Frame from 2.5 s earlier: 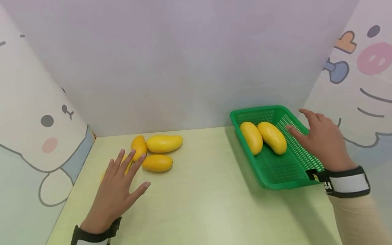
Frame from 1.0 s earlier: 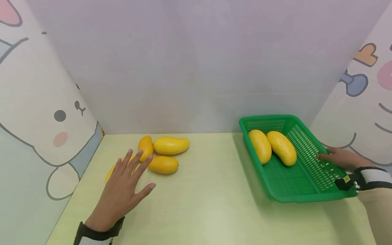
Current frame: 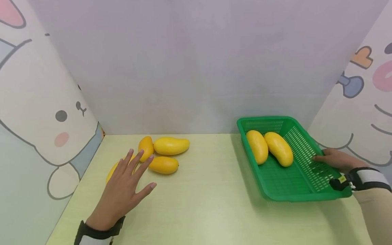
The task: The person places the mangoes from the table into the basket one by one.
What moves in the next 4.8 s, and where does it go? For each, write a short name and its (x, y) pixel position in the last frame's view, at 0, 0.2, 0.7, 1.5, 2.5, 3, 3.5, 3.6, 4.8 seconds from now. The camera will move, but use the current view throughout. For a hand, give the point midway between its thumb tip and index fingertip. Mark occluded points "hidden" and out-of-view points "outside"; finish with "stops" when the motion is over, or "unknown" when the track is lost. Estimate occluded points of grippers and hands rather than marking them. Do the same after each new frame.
green plastic basket: (288, 160) (290, 159) (285, 160) (288, 161) (279, 162) (278, 162) (278, 163) (279, 162) (267, 162)
right hand: (314, 160) (314, 160) (311, 159) (310, 159) (302, 159) (300, 159) (300, 159) (300, 158) (291, 157)

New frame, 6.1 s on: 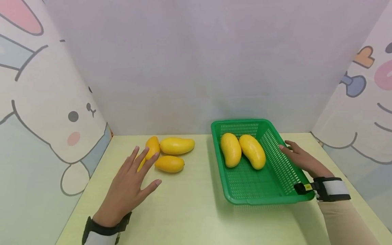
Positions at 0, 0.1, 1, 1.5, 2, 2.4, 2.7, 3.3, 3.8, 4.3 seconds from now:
right hand: (285, 144) (285, 141) (271, 138) (257, 149) (238, 167) (234, 175) (260, 161) (282, 151) (286, 150) (296, 141)

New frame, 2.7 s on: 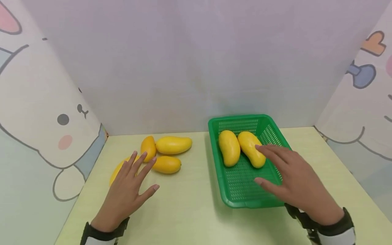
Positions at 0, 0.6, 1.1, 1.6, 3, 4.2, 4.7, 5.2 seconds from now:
right hand: (258, 164) (282, 152) (286, 151) (298, 141) (295, 136) (284, 144) stops

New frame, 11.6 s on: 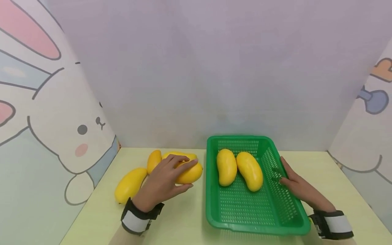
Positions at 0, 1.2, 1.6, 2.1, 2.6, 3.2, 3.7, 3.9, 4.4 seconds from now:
small orange-yellow mango: (185, 172) (229, 176) (241, 179) (243, 181) (247, 188) (253, 194) (250, 204) (248, 206) (244, 211)
left hand: (197, 173) (240, 180) (250, 183) (252, 185) (254, 192) (260, 198) (256, 207) (255, 208) (254, 214)

